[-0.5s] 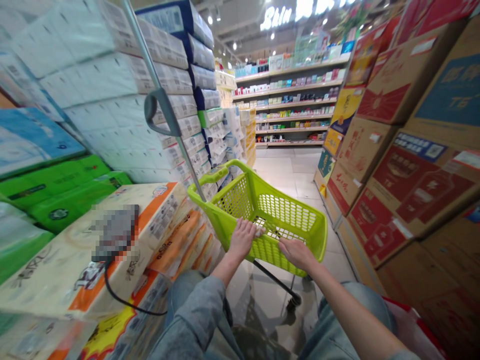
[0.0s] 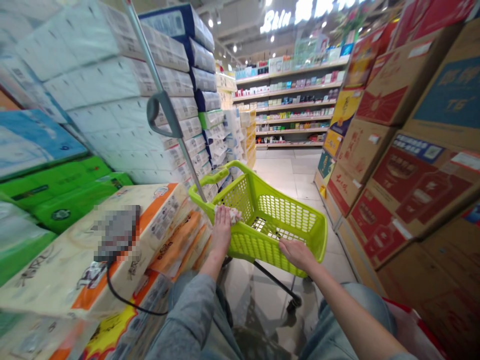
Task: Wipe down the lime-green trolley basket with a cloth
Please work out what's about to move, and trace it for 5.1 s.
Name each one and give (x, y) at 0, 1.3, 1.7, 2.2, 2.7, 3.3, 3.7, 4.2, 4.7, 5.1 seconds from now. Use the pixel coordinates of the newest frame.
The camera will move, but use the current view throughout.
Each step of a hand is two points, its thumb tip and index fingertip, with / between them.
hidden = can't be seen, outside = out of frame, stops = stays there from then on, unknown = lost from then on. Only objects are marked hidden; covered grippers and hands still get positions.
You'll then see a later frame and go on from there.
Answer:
lime-green shopping trolley: (264, 220) (264, 219) (263, 218) (264, 218) (268, 216) (267, 218) (266, 218) (267, 216) (269, 218) (275, 217)
crumpled whitish cloth: (231, 214) (243, 226) (215, 216) (238, 226) (246, 228) (250, 217) (260, 220) (245, 213) (252, 216) (264, 220)
left hand: (226, 224)/(227, 207) (237, 228)/(235, 221) (215, 221)/(214, 219) (243, 230)/(241, 226) (244, 223)/(243, 224) (246, 222)/(250, 216) (260, 229)/(262, 223) (241, 217)/(244, 213) (253, 221)/(249, 218) (261, 228)/(263, 220)
right hand: (280, 243)/(282, 249) (279, 243)/(281, 248) (280, 243)/(282, 249) (278, 242)/(280, 247) (281, 241)/(284, 246) (279, 242)/(283, 245) (278, 239)/(283, 243) (283, 238)/(287, 243) (289, 229)/(294, 237) (274, 220)/(275, 228)

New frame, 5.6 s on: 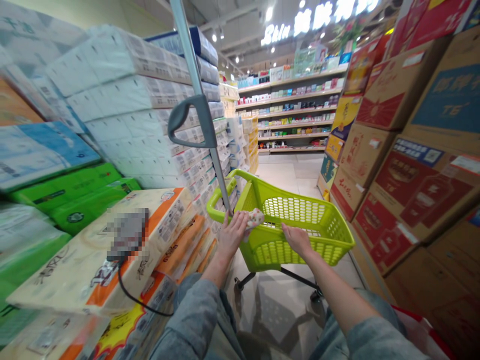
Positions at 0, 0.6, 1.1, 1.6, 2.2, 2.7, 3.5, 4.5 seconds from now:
crumpled whitish cloth: (250, 220) (256, 239) (226, 236) (244, 239) (235, 222) (228, 204) (230, 209) (240, 202)
left hand: (245, 228)/(251, 215) (251, 249)/(260, 236) (226, 236)/(224, 229) (242, 237)/(245, 235) (233, 223)/(236, 220) (238, 204)/(232, 197) (242, 209)/(234, 201) (242, 189)/(238, 190)
right hand: (283, 224)/(285, 236) (283, 225)/(283, 233) (283, 225)/(284, 233) (286, 224)/(286, 232) (287, 224)/(289, 233) (282, 225)/(285, 233) (263, 219)/(266, 228) (265, 220)/(268, 229)

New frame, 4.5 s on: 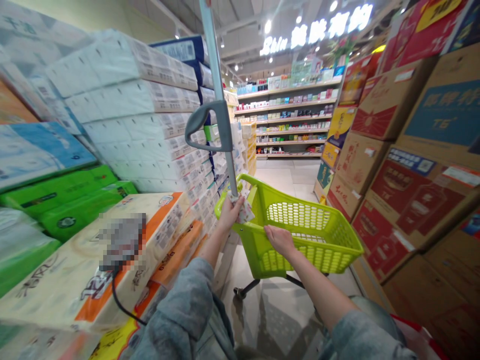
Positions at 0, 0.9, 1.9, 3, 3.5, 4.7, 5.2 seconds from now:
lime-green shopping trolley: (287, 229) (286, 228) (291, 231) (296, 230) (294, 230) (294, 229) (298, 230)
crumpled whitish cloth: (241, 208) (238, 216) (247, 226) (245, 222) (244, 229) (234, 213) (242, 214)
left hand: (243, 195)/(239, 196) (244, 209)/(239, 208) (251, 219)/(250, 217) (257, 237)/(259, 223) (242, 241)/(249, 225) (234, 209)/(234, 213) (241, 207)/(238, 204)
right hand: (266, 227)/(268, 236) (260, 223)/(262, 233) (271, 226)/(274, 238) (281, 224)/(282, 235) (277, 226)/(279, 238) (276, 225)/(278, 238) (285, 228)/(287, 240)

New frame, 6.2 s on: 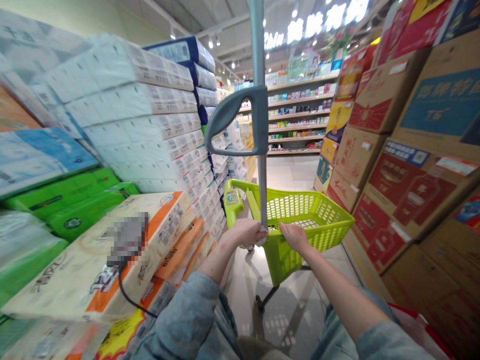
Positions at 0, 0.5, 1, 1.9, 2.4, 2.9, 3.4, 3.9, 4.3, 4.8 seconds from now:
lime-green shopping trolley: (289, 226) (287, 221) (284, 224) (283, 220) (279, 223) (272, 222) (269, 220) stops
crumpled whitish cloth: (255, 238) (263, 227) (249, 235) (250, 229) (256, 236) (250, 241) (231, 217) (230, 221) (232, 226) (234, 234)
left hand: (266, 234)/(257, 236) (269, 227)/(259, 228) (253, 233)/(253, 229) (254, 224)/(246, 230) (263, 224)/(251, 233) (251, 238)/(254, 234) (230, 226)/(233, 212) (228, 219)/(227, 210) (229, 220)/(241, 220) (234, 233)/(230, 224)
right hand: (281, 224)/(283, 235) (276, 213)/(270, 222) (275, 213)/(272, 228) (271, 212)/(270, 223) stops

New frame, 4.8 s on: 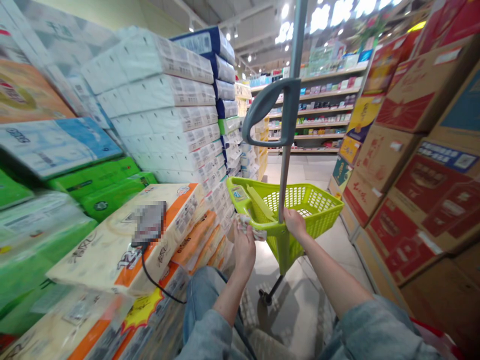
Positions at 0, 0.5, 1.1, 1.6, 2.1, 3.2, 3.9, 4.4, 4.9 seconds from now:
lime-green shopping trolley: (285, 216) (285, 216) (278, 217) (272, 216) (269, 216) stops
crumpled whitish cloth: (247, 228) (259, 231) (279, 237) (251, 219) (251, 212) (245, 204) (249, 206) (253, 208) (260, 209)
left hand: (248, 227)/(244, 218) (263, 217)/(259, 226) (276, 224)/(275, 231) (252, 221)/(255, 209) (251, 205)/(251, 200) (244, 198)/(244, 200) (251, 201)/(245, 204) (252, 195)/(250, 201) (264, 199)/(257, 204)
right hand: (285, 208)/(282, 221) (283, 206)/(283, 223) (302, 208)/(288, 221) (301, 208)/(292, 223) (299, 207)/(290, 224) (314, 207)/(302, 224) (318, 211)/(315, 216) (277, 230)/(297, 242) (271, 229)/(287, 240)

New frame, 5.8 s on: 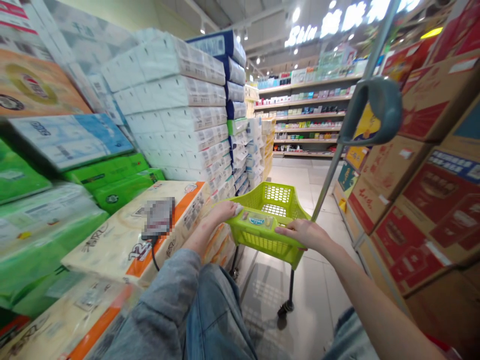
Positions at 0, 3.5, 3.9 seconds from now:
lime-green shopping trolley: (270, 219) hidden (280, 224)
crumpled whitish cloth: (236, 210) (251, 221) (227, 229)
left hand: (242, 205)/(238, 214) (244, 219)/(247, 220) (230, 239)/(230, 231)

